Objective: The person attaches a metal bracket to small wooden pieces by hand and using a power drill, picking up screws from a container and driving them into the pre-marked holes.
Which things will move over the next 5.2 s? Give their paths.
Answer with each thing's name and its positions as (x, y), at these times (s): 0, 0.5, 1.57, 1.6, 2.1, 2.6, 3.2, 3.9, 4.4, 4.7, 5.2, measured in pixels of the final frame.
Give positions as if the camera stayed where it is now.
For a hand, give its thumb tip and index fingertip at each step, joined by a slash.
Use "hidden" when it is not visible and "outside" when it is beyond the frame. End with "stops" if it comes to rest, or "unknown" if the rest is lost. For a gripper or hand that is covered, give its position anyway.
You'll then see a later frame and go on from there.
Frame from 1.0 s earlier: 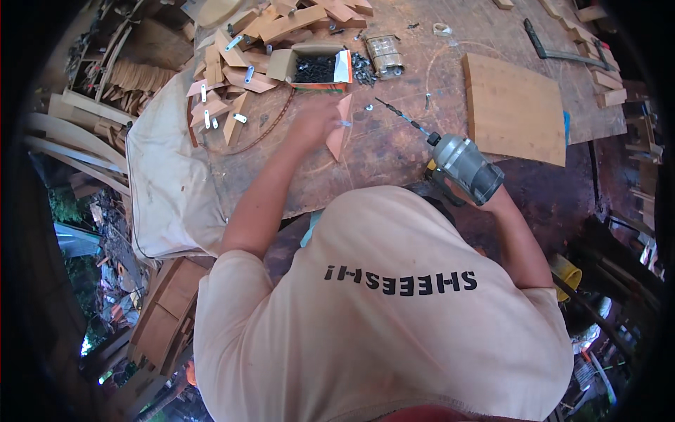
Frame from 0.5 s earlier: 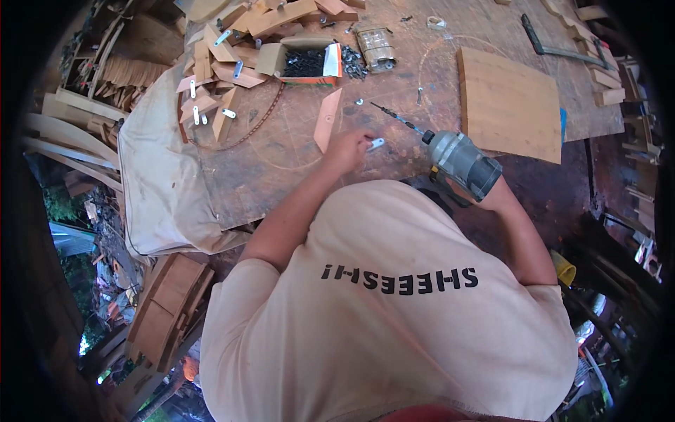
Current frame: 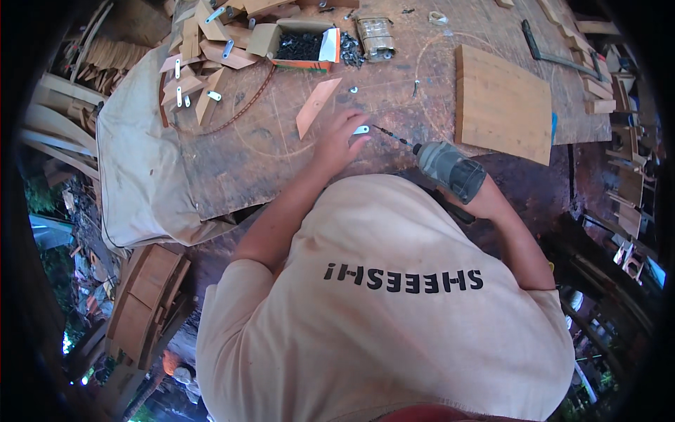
grey cordless power drill: (448, 171) (433, 173) (399, 116) (399, 115) (398, 115) (404, 122) (369, 127) (393, 135) (398, 136) (393, 133) (389, 131)
left hand: (366, 135)/(366, 118) (366, 150)/(374, 139) (355, 133)/(365, 121) (355, 133)/(365, 121) (356, 133)/(366, 121) (358, 128)/(356, 102) (400, 126)/(401, 102) (400, 134)/(403, 100) (395, 135)/(395, 107) (397, 132)/(397, 106) (406, 125)/(403, 104)
right hand: (446, 190)/(443, 176) (434, 192)/(429, 176) (404, 140)/(412, 132) (404, 140)/(412, 132) (402, 140)/(410, 130) (411, 145)/(402, 124) (414, 161)/(398, 145) (435, 164)/(434, 158) (446, 165)/(443, 163) (436, 165)/(435, 157) (422, 166)/(416, 151)

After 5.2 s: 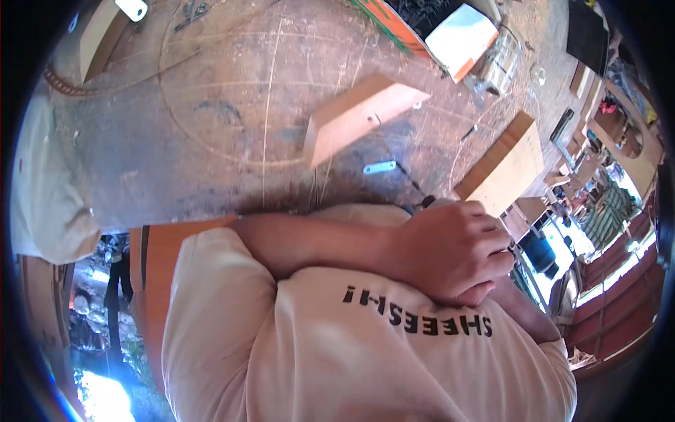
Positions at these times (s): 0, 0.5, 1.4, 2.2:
grey cordless power drill: (435, 204) (470, 252) (469, 223) (469, 206)
small trapezoid wooden piece: (359, 116) (359, 116) (336, 70) (248, 62)
left hand: (486, 282)/(499, 259) (484, 271)/(503, 243) (313, 95)/(342, 55) outside
right hand: (443, 256)/(443, 231) (443, 255)/(456, 228) (458, 212)/(466, 206) (459, 192)/(459, 188)

